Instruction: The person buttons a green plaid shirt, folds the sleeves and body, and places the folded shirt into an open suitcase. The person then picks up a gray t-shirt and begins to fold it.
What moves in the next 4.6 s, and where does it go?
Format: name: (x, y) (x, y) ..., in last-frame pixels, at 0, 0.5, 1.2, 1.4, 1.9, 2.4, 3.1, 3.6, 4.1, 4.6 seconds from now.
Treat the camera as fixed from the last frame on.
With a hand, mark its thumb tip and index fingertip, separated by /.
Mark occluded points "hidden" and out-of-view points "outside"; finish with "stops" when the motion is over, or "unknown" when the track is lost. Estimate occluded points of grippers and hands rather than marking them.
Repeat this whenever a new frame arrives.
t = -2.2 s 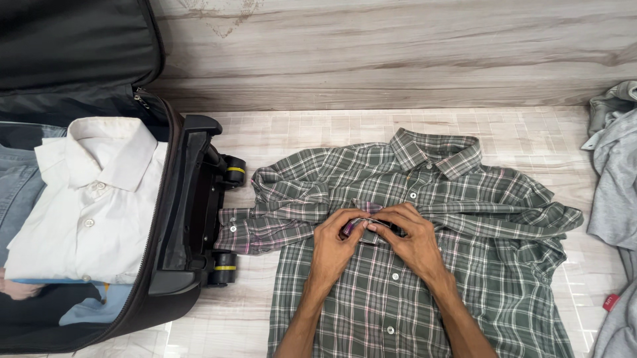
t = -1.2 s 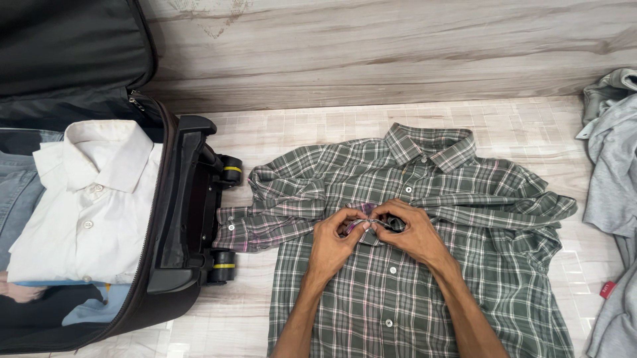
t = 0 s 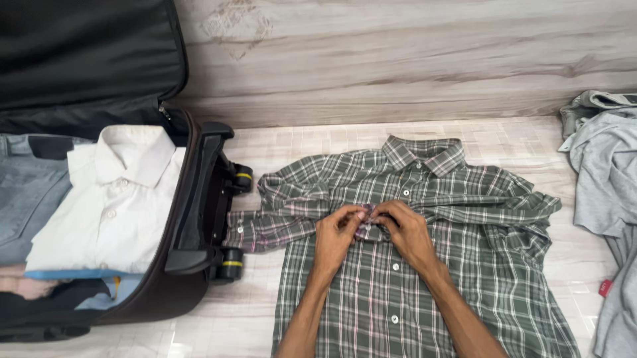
left hand: (362, 215)/(365, 213) (364, 222)/(366, 218) (361, 224)/(363, 219) (358, 219)/(360, 213) (362, 221)/(362, 215) (362, 218)/(362, 215) (366, 222)/(366, 216) (372, 231)/(370, 217) (368, 219)/(372, 213) (368, 223)/(368, 215)

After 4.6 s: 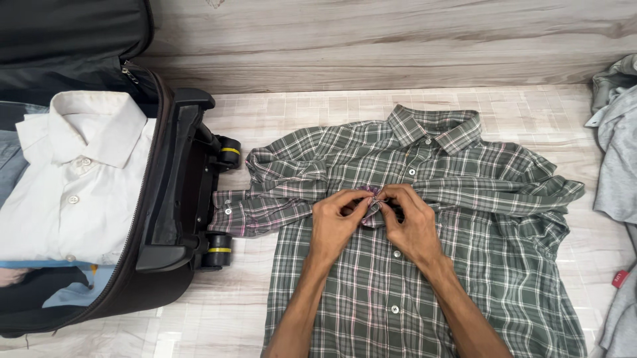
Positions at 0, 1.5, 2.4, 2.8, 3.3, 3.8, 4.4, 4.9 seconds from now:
green plaid shirt: (410, 257) (405, 267) (393, 257) (395, 250) (399, 234) (401, 245) (401, 241) (411, 261)
left hand: (369, 203)/(369, 193) (353, 209)/(323, 174) (326, 147)/(314, 124) (323, 145)/(309, 119) (323, 130)/(309, 107) (404, 122)/(397, 109) (425, 96)/(421, 85) (465, 129)/(466, 142)
right hand: (382, 204)/(382, 196) (510, 200)/(519, 179) (469, 165)/(480, 144) (470, 157)/(480, 133) (465, 142)/(476, 114) (492, 145)/(512, 130) (508, 137)/(512, 139) (471, 179)/(481, 161)

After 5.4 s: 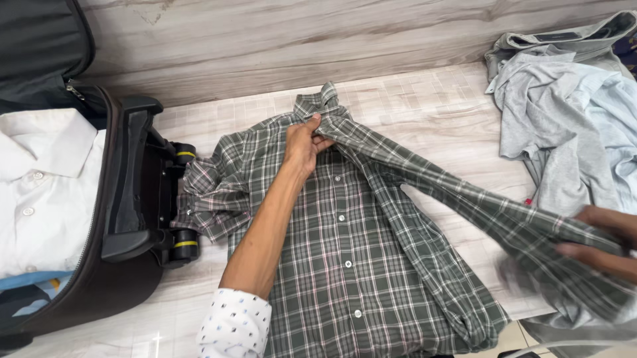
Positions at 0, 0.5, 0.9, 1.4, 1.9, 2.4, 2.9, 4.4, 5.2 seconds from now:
green plaid shirt: (353, 244) (346, 247) (335, 238) (362, 107) (365, 122) (365, 128) (360, 133) (357, 146) (340, 166)
left hand: (317, 115)/(327, 122) (327, 103)/(329, 103) (294, 92)/(302, 87) outside (239, 168)/(245, 171) (240, 175)/(249, 175) (282, 161)/(290, 164) (281, 169)/(271, 167) (333, 274)/(338, 252)
right hand: (556, 261)/(561, 244) (292, 292)/(276, 261) (387, 253)/(368, 237) (564, 65)/(513, 33) (451, 165)/(450, 168) (491, 169)/(484, 164) (369, 226)/(361, 205) (397, 269)/(378, 249) (381, 267)/(372, 245)

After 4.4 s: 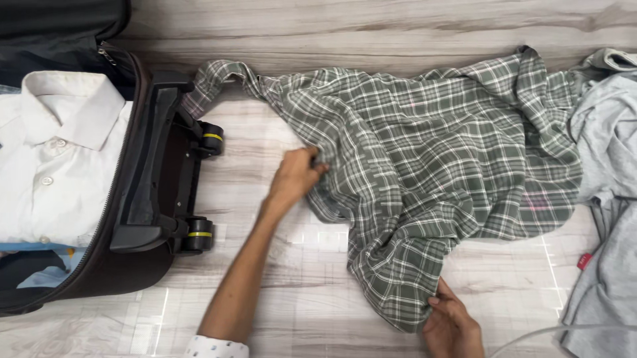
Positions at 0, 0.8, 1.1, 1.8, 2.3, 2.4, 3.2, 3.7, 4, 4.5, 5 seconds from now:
green plaid shirt: (418, 154) (395, 175) (390, 169) (388, 159) (390, 157) (387, 166) (404, 199) (401, 194) (404, 202) (397, 176) (392, 172)
left hand: (327, 164)/(316, 158) (366, 293)/(376, 271) (332, 244)/(352, 233) (376, 231)/(373, 210) (271, 313)/(292, 306) (239, 356)/(254, 353) (269, 249)/(256, 218) (238, 281)/(230, 280) (238, 307)/(222, 295) (226, 239)/(228, 229) (251, 283)/(234, 267)
right hand: (437, 301)/(417, 270) (421, 296)/(415, 270) (426, 240)/(428, 237) (419, 216)/(420, 214) (460, 215)/(465, 206) (488, 225)/(483, 210) (614, 294)/(589, 269) (608, 318)/(605, 322) (608, 333)/(590, 346) (609, 235)/(617, 224) (495, 215)/(507, 188)

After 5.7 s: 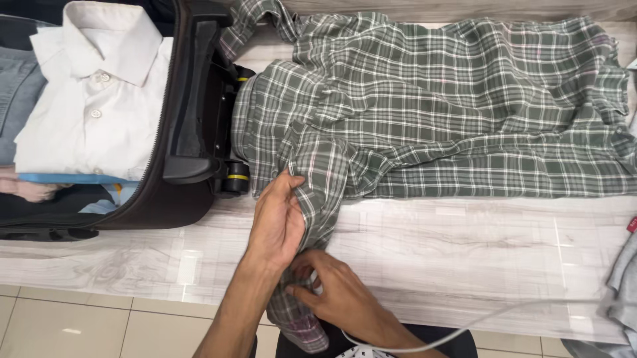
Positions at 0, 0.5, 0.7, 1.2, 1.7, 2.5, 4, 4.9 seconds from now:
green plaid shirt: (428, 109) (426, 108) (426, 108) (429, 103) (429, 102) (438, 102) (437, 127) (417, 118)
left hand: (297, 177)/(300, 175) (283, 150)/(289, 150) (281, 132)/(282, 136) (310, 119)/(308, 117) (305, 127)/(314, 132) (305, 180)/(314, 165) (333, 149)/(323, 126) (311, 16)/(290, 11)
right hand: (287, 289)/(300, 263) (311, 266)/(322, 250) (362, 271)/(355, 263) (560, 140)/(556, 130) (580, 165)/(564, 140) (608, 188)/(598, 148) outside (560, 37)/(561, 26)

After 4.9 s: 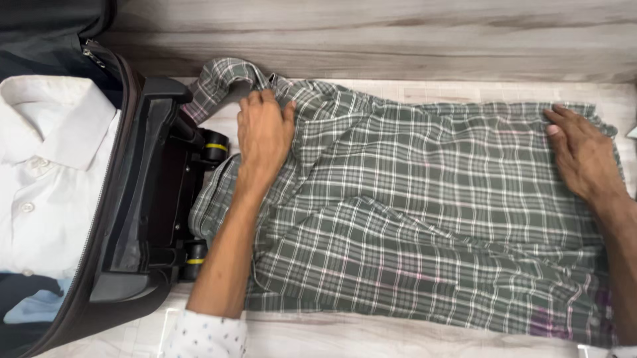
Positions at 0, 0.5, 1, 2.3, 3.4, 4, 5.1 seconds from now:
green plaid shirt: (408, 204) (426, 200) (407, 239) (397, 235) (414, 239) (407, 239) (397, 233)
left hand: (294, 102)/(272, 95) (247, 69)/(250, 59) (253, 200)/(260, 186) (267, 208)/(268, 194) (241, 223)/(249, 209) (287, 216)/(299, 194) (592, 293)/(599, 282)
right hand: (554, 125)/(554, 112) (621, 100)/(613, 104) (610, 170)/(604, 163) unknown

